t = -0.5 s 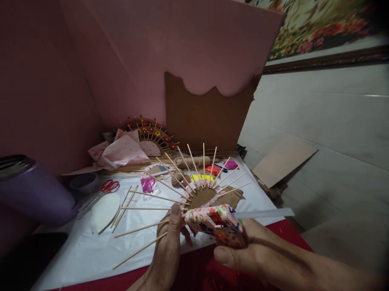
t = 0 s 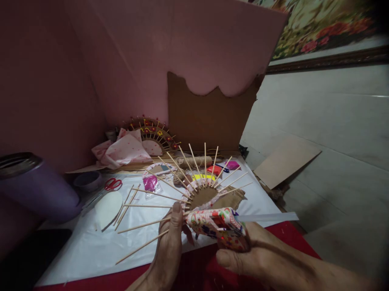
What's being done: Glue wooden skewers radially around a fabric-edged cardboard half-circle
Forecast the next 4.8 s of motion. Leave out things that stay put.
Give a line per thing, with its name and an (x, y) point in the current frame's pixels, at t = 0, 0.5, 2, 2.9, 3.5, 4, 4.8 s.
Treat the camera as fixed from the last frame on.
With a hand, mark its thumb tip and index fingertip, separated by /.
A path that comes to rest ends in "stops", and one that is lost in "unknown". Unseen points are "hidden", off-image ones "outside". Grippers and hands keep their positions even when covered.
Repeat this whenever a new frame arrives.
cardboard half-circle with radial skewers: (202, 197) (200, 196) (202, 197) (200, 196) (187, 187) (144, 160) (126, 157)
floral hot glue gun: (222, 225) (234, 224) (222, 231) (250, 206) (254, 195) (231, 203) (231, 212)
left hand: (181, 205)/(196, 235) (178, 198)/(194, 213) (178, 201)/(198, 221) (177, 199)/(192, 215) (171, 191)/(178, 201) (119, 171)/(137, 170) (96, 171)/(120, 169)
right hand: (221, 261)/(208, 255) (225, 248)/(209, 233) outside/(197, 227) (242, 219)/(229, 208) (257, 207)/(249, 199) (229, 195)/(225, 193) (156, 165)/(156, 160)

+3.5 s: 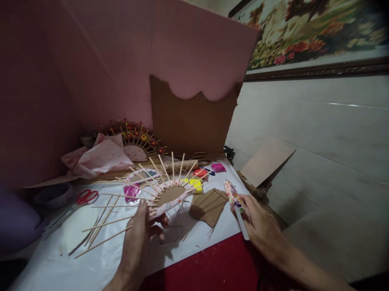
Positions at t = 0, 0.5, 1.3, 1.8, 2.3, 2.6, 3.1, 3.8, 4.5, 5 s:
cardboard half-circle with radial skewers: (168, 196) (118, 170) (95, 167) (102, 170) (128, 176) (136, 181) (161, 207) (165, 208) (163, 210) (167, 206)
floral hot glue gun: (234, 199) (212, 209) (212, 218) (212, 225) stops
pink dotted fabric-covered half-circle: (143, 175) (143, 175) (135, 174) (162, 191) (154, 230) (158, 221) (160, 196) (160, 206) (159, 208) (162, 205)
left hand: (150, 201)/(158, 212) (86, 185)/(109, 181) (55, 187)/(87, 182) (62, 187)/(94, 185) (95, 188)/(120, 188) (106, 188)/(130, 187) (141, 196)/(164, 199) (138, 198)/(169, 201) (137, 199)/(167, 201) (160, 206)/(169, 203)
right hand: (238, 210)/(231, 202) (211, 200)/(209, 198) (138, 172)/(139, 167) (164, 194)/(161, 187) (167, 218)/(164, 226) (178, 208)/(182, 210) (169, 179)/(167, 180) (171, 187)/(165, 188) (172, 188)/(166, 191) (173, 187)/(167, 188)

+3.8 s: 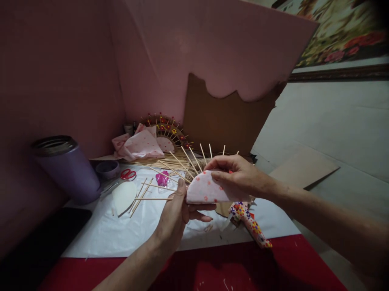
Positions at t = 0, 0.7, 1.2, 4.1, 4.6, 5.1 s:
cardboard half-circle with radial skewers: (205, 192) (204, 193) (207, 191) (234, 196) (232, 197) (228, 201)
pink dotted fabric-covered half-circle: (207, 188) (205, 190) (209, 188) (266, 195) (253, 197) (247, 200)
left hand: (183, 179)/(207, 188) (183, 179)/(206, 187) (202, 190)/(207, 190) unknown
right hand: (212, 175)/(207, 175) (212, 176)/(206, 178) (212, 176)/(206, 176) (269, 204)/(262, 203) (263, 202)/(252, 195) (259, 199)/(249, 199)

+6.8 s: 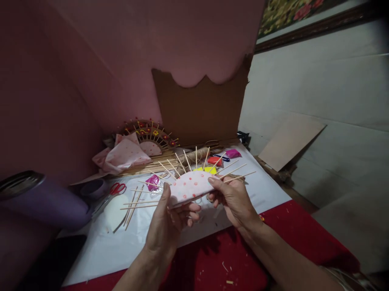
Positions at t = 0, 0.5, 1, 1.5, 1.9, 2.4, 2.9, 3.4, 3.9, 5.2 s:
cardboard half-circle with radial skewers: (191, 189) (192, 185) (189, 191) (185, 187) (188, 190) (187, 188) (193, 182) (189, 187) (187, 186) (195, 174)
pink dotted fabric-covered half-circle: (191, 187) (192, 185) (192, 191) (185, 185) (187, 187) (187, 186) (193, 185) (190, 190) (188, 188) (196, 175)
left hand: (170, 186)/(193, 195) (180, 192)/(190, 205) (182, 203)/(187, 206) (173, 191)/(183, 207) (177, 190)/(184, 207) (174, 189)/(185, 205) (184, 198)/(191, 203) (163, 193)/(168, 180) (162, 191)/(166, 180) (164, 192)/(168, 190)
right hand: (209, 178)/(210, 182) (213, 178)/(212, 179) (212, 182)/(215, 186) (202, 182)/(202, 189) (194, 186)/(198, 193) (195, 186)/(201, 191) (203, 183)/(203, 186) (200, 192)/(198, 187) (197, 190)/(198, 186) (208, 180)/(215, 178)

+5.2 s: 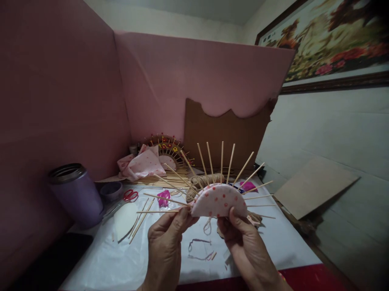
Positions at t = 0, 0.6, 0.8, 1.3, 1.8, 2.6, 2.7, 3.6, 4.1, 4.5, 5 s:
cardboard half-circle with radial skewers: (218, 200) (217, 201) (215, 201) (207, 202) (208, 224) (197, 215) (195, 211) (177, 230) (175, 249) (167, 258) (164, 263)
pink dotted fabric-covered half-circle: (218, 201) (217, 203) (216, 202) (208, 204) (207, 226) (197, 217) (194, 213) (178, 228) (175, 246) (167, 256) (164, 259)
left hand: (188, 211)/(191, 210) (192, 211)/(192, 209) (191, 208)/(189, 205) (208, 205)/(206, 198) (213, 222)/(210, 212) (205, 216)/(199, 209) (203, 213)/(195, 205) (183, 227)/(178, 220) (178, 248)/(178, 246) (167, 261)/(168, 262) outside/(178, 272)
right hand: (230, 210)/(236, 209) (227, 211)/(229, 209) (226, 209)/(227, 205) (216, 220)/(213, 211) (266, 215)/(252, 216) (267, 210)/(260, 211) (241, 219)/(235, 219) (215, 271)/(201, 249) (202, 274)/(192, 260) (193, 275)/(186, 269) (190, 279)/(180, 260)

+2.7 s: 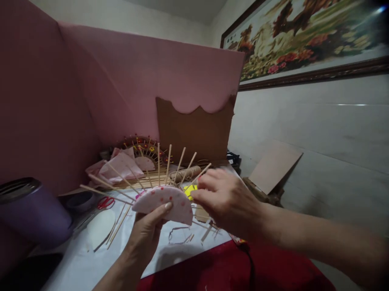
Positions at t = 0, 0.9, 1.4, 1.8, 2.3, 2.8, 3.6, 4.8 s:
cardboard half-circle with radial skewers: (165, 204) (151, 224) (151, 243) (144, 253) (140, 258) (148, 254) stops
pink dotted fabric-covered half-circle: (165, 205) (150, 223) (151, 240) (141, 252) (135, 253) (141, 235) stops
left hand: (172, 203)/(166, 198) (157, 220)/(153, 215) (156, 242)/(154, 239) (144, 255)/(144, 256) (142, 283)/(153, 261) (143, 275)/(151, 245) (143, 273)/(148, 244) (137, 271)/(142, 242)
right hand: (199, 199)/(196, 202) (183, 248)/(173, 235) (176, 256)/(168, 248) (169, 260)/(163, 257) (167, 264)/(157, 251) (151, 269)/(149, 248) (154, 261)/(147, 247) (152, 248)/(146, 247)

